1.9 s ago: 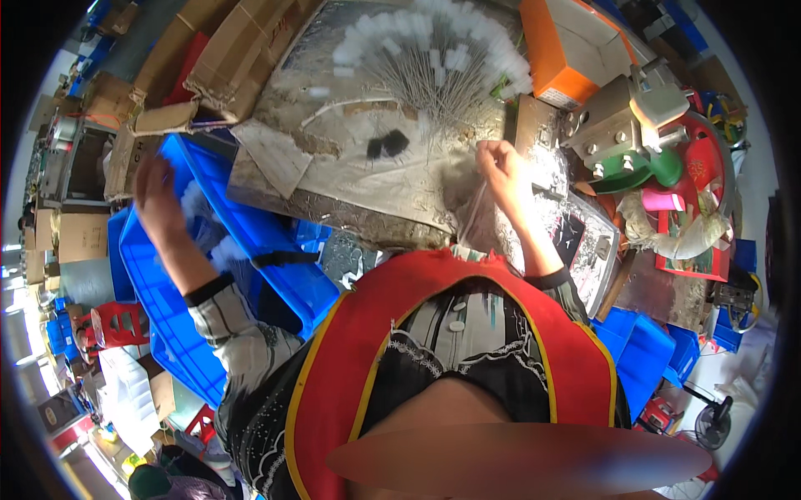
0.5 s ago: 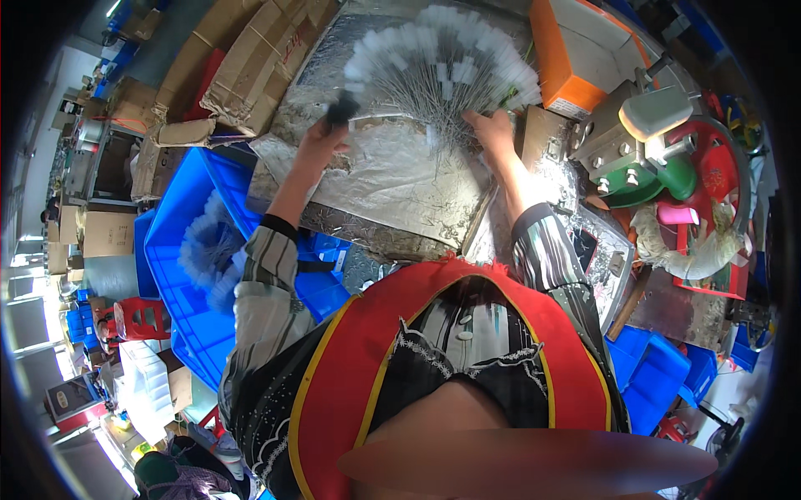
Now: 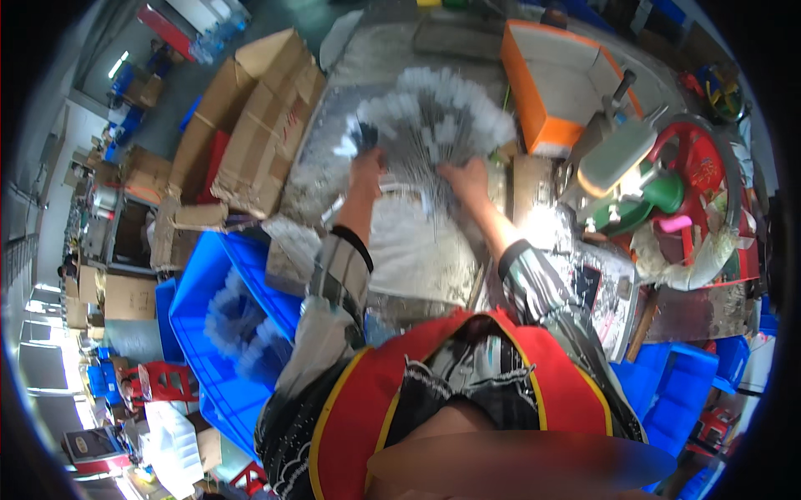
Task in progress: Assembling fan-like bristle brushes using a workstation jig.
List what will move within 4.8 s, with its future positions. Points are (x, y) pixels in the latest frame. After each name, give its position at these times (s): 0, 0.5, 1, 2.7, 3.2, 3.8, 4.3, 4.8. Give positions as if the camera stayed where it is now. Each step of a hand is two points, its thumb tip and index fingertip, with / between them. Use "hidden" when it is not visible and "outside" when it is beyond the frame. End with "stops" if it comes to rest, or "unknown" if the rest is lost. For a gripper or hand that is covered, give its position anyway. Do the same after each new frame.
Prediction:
fan-shaped bunch of white wire brushes: (428, 127) (421, 123) (424, 115) (436, 86) (435, 92) (426, 82) (416, 88) (416, 88)
small bunch of black brushes: (367, 135) (366, 140) (371, 129) (368, 74) (344, 104) (326, 111) (443, 192) (597, 284)
left hand: (378, 151)/(380, 152) (382, 145)/(390, 143) (385, 134)/(395, 132) (392, 80)/(390, 84) (368, 111)/(366, 107) (345, 113)/(349, 112) (454, 221)/(461, 211) (538, 325)/(552, 310)
right hand: (442, 168)/(451, 164) (429, 156)/(429, 152) (423, 150)/(424, 144) (456, 102)/(470, 100) (460, 183)/(464, 184) (460, 77)/(450, 91) (438, 225)/(454, 223) (578, 296)/(565, 295)

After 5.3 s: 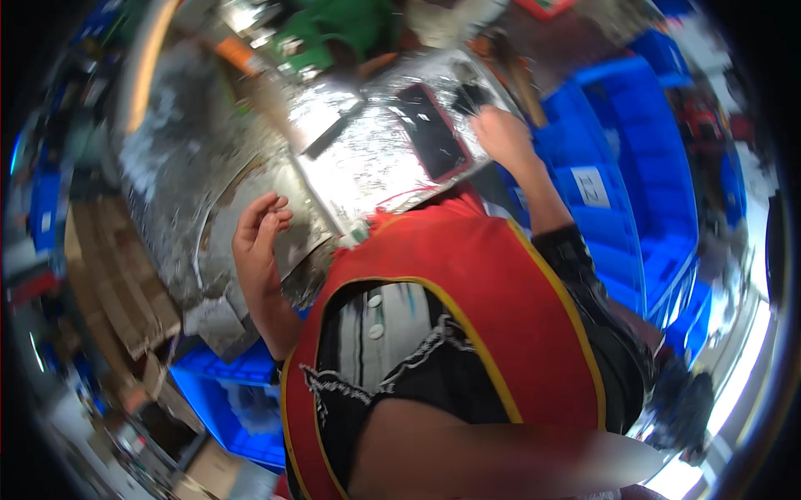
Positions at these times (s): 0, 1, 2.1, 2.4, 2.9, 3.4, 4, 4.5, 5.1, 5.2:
blue plastic bin labeled 7: hidden hidden hidden hidden (235, 476) (240, 459) (233, 469) (243, 472) (259, 469) (258, 471)
left hand: (274, 216)/(273, 196) (191, 126)/(186, 130) (180, 434)/(154, 438) outside outside outside (320, 487)/(332, 490) (317, 472)/(323, 465) (303, 462)/(314, 456) (321, 467)/(331, 462)
right hand: (477, 123)/(485, 126) (424, 280)/(434, 347) (170, 397)/(167, 420) (122, 467)/(128, 462) (232, 338)/(236, 344) (247, 339)/(259, 336) (204, 421)/(227, 418) (195, 416)/(213, 413) (179, 386)/(196, 389) (177, 387)/(196, 390)

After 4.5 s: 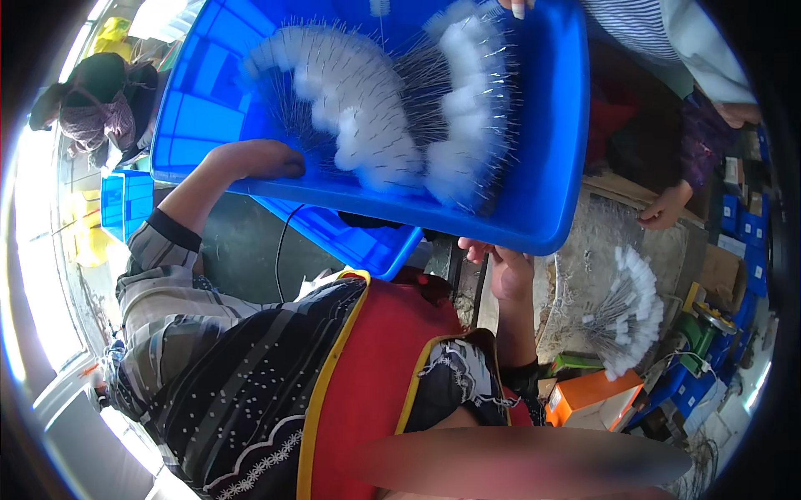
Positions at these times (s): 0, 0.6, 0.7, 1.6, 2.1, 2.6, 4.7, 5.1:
small bunch of black brushes: (449, 418) (449, 418) (449, 418) (449, 418) (449, 418) (449, 418) (513, 362) (518, 355)
blue plastic bin labeled 7: (376, 119) (363, 139) (364, 142) (469, 102) stops
left hand: (297, 174)/(298, 171) (325, 184)/(320, 183) (299, 178)/(295, 177) (271, 154)/(260, 144) (284, 174)/(284, 160) (246, 78)/(256, 70) (537, 397)/(536, 400) (539, 380)/(543, 380)
right hand: (502, 236)/(479, 233) (534, 222)/(511, 220) (536, 221)/(510, 218) (330, 195)/(356, 209) (404, 209)/(409, 213) (468, 357)/(456, 357) (481, 456)/(474, 448) (498, 476)/(499, 477)

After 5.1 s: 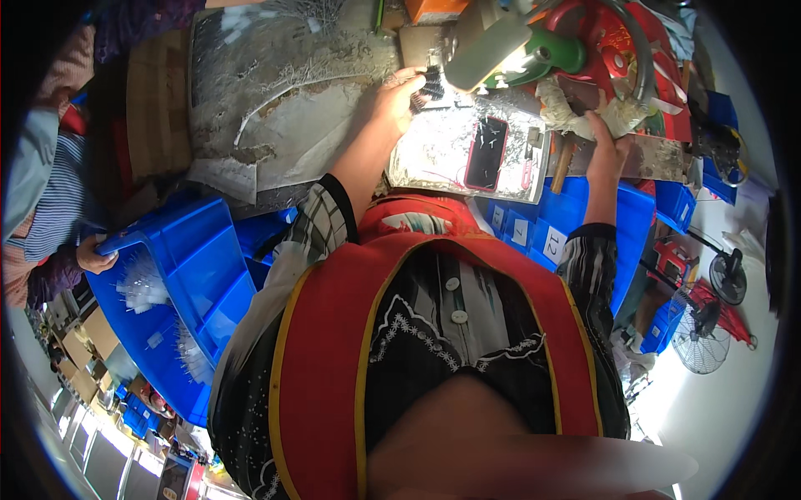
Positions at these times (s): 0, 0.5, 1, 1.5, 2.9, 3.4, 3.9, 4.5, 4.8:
curved cloth-wrapped press handle: (623, 117) (625, 100) (630, 81) (630, 82) (631, 78) (634, 67) (624, 95) (635, 68) (620, 107)
left hand: (422, 78)/(423, 70) (425, 69)/(422, 63) (425, 67)/(422, 61) (426, 66)/(422, 61) (426, 61)/(421, 56) (427, 61)/(421, 56) (420, 56)/(413, 50) (417, 51)/(411, 48) (414, 52)/(408, 49)
right hand: (595, 116)/(600, 111) (595, 106)/(592, 107) (609, 92)/(610, 103) (605, 93)/(606, 100) (607, 90)/(609, 101) (614, 80)/(614, 92) (597, 100)/(594, 95) (611, 83)/(614, 96) (592, 104)/(593, 97)

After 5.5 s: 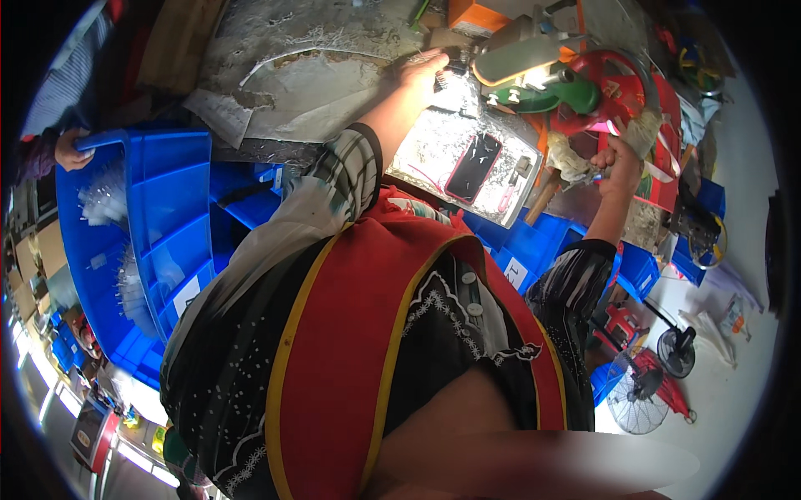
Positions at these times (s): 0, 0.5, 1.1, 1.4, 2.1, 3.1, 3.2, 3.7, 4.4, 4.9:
small bunch of black brushes: (443, 75) (444, 65) (443, 62) (453, 59) (466, 59) (465, 60) (469, 61) (442, 49) outside outside
curved cloth-wrapped press handle: (641, 132) (634, 139) (637, 130) (643, 138) (647, 132) (634, 153) (647, 139) (619, 166) (617, 156) (617, 156)
left hand: (445, 54)/(441, 48) (439, 45)/(438, 45) (437, 53)/(433, 50) (449, 49)/(439, 47) (462, 50)/(452, 50) (458, 47)/(449, 44) (463, 51)/(453, 48) (436, 40)/(430, 38) outside outside
right hand: (610, 135)/(615, 150) (603, 141)/(605, 138) (609, 136)/(612, 148) (614, 142)/(614, 131) (619, 140)/(624, 153) (602, 147)/(603, 163) (614, 147)/(617, 160) (585, 154)/(583, 156) (583, 145)/(591, 139) (583, 144)/(580, 146)

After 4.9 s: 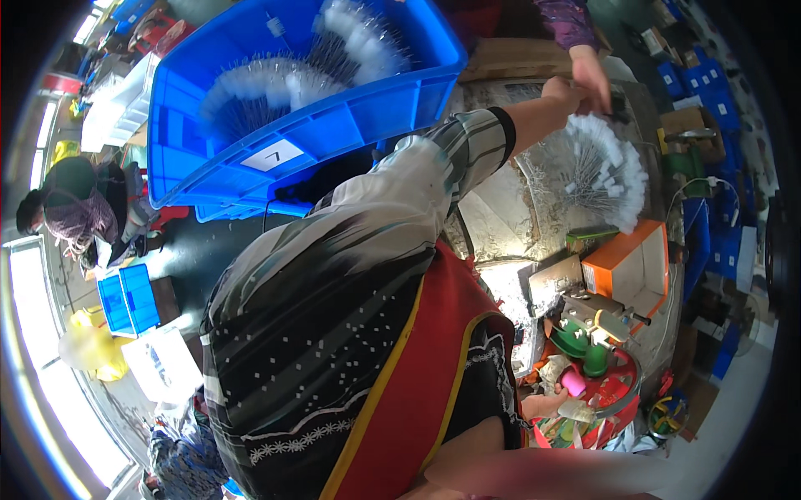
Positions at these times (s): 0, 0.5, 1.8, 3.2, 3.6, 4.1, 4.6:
large fan-shaped bunch of white wire brushes: (265, 97) (265, 97) (265, 97) (255, 73) (253, 42) (270, 47) (239, 39)
left hand: (583, 94)/(573, 88) outside (232, 167)/(219, 168) (252, 108)/(260, 106) (239, 94)/(262, 97) (244, 97)/(260, 98) (176, 107)/(197, 100)
right hand: (565, 386)/(561, 386) (518, 296)/(517, 299) (282, 167)/(308, 170) (278, 136)/(307, 142) (258, 103)/(262, 124) (257, 112)/(273, 120) (227, 133)/(224, 131)

